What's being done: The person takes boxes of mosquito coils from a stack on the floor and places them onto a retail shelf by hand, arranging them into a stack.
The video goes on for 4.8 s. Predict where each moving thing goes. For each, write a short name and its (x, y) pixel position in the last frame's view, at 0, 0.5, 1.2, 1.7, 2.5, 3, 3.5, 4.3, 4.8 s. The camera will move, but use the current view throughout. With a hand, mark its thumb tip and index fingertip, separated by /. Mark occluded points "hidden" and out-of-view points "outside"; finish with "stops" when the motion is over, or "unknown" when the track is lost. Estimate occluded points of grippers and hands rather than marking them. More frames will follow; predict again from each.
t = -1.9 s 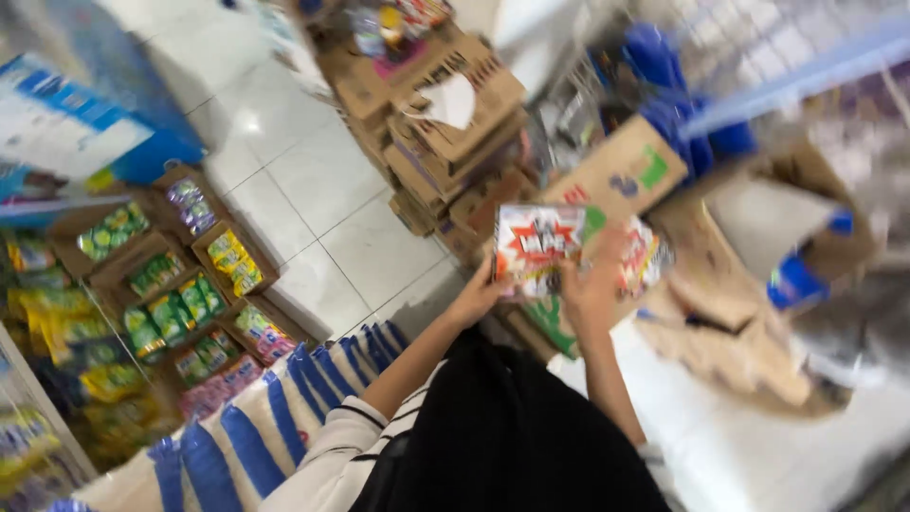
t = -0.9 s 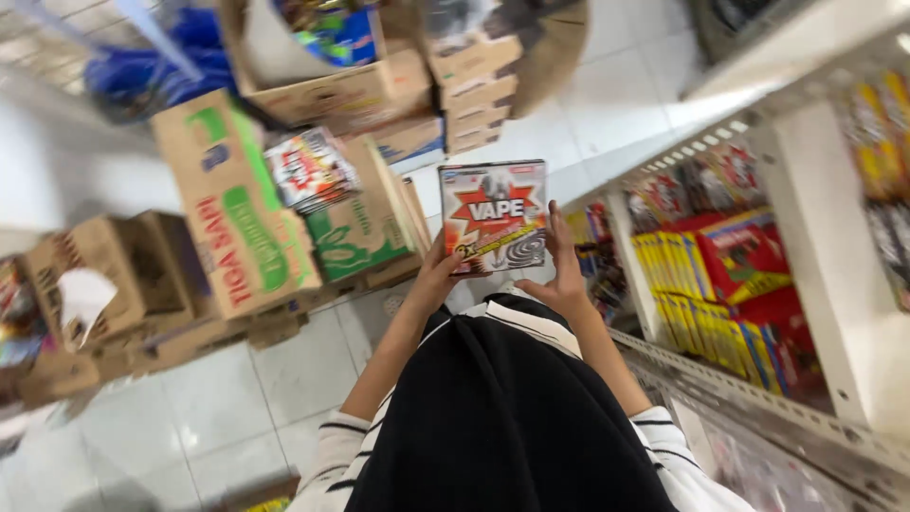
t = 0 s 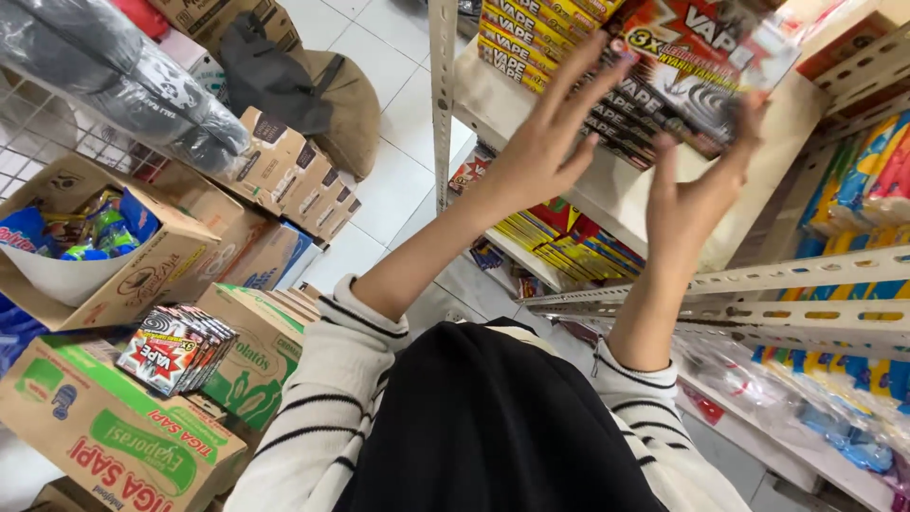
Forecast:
VAPE mosquito coil box: (697, 54) (716, 33) hidden hidden hidden hidden hidden hidden hidden
VAPE mosquito coil box: (164, 350) (164, 350) (164, 350) (164, 350) (186, 351) (187, 351) (228, 348) (207, 320) (183, 328)
left hand: (601, 130)/(628, 63) (633, 141)/(666, 68) (306, 322)/(276, 308) (259, 363)/(250, 359) (229, 356)/(240, 349) (228, 358)/(236, 350) (242, 354)/(251, 347) (216, 350)/(214, 329) (196, 356)/(201, 332)
right hand: (663, 142)/(745, 106) (731, 111)/(794, 86) (418, 152)/(435, 125) (223, 349)/(201, 346) (211, 338)/(179, 319) (222, 340)/(183, 304) (253, 332)/(262, 326) (253, 271)/(237, 237) (193, 385)/(158, 354)

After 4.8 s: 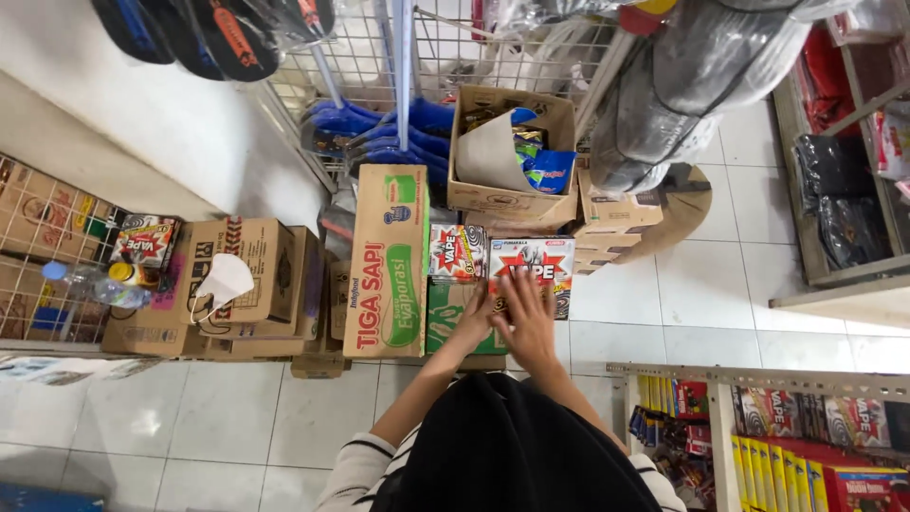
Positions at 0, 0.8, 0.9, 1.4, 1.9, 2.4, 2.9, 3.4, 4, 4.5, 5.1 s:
VAPE mosquito coil box: (530, 277) (708, 335) (761, 363) outside outside outside hidden hidden hidden hidden hidden
VAPE mosquito coil box: (456, 252) (456, 252) (456, 252) (456, 252) (456, 252) (456, 252) (456, 252) (456, 252) (456, 252) (489, 250) (513, 253)
left hand: (491, 290)/(493, 273) (636, 325)/(640, 303) (682, 346)/(686, 319) outside outside outside (660, 399)/(661, 378) (540, 351)/(539, 334) (481, 341)/(479, 328) (503, 301)/(498, 298) (506, 262)/(497, 262)
right hand: (490, 314)/(504, 277) (662, 377)/(744, 368) (694, 395)/(786, 402) outside outside outside (754, 398)/(766, 376) (582, 344)/(584, 323) (495, 329)/(491, 310) (509, 268)/(507, 243) (519, 252)/(527, 253)

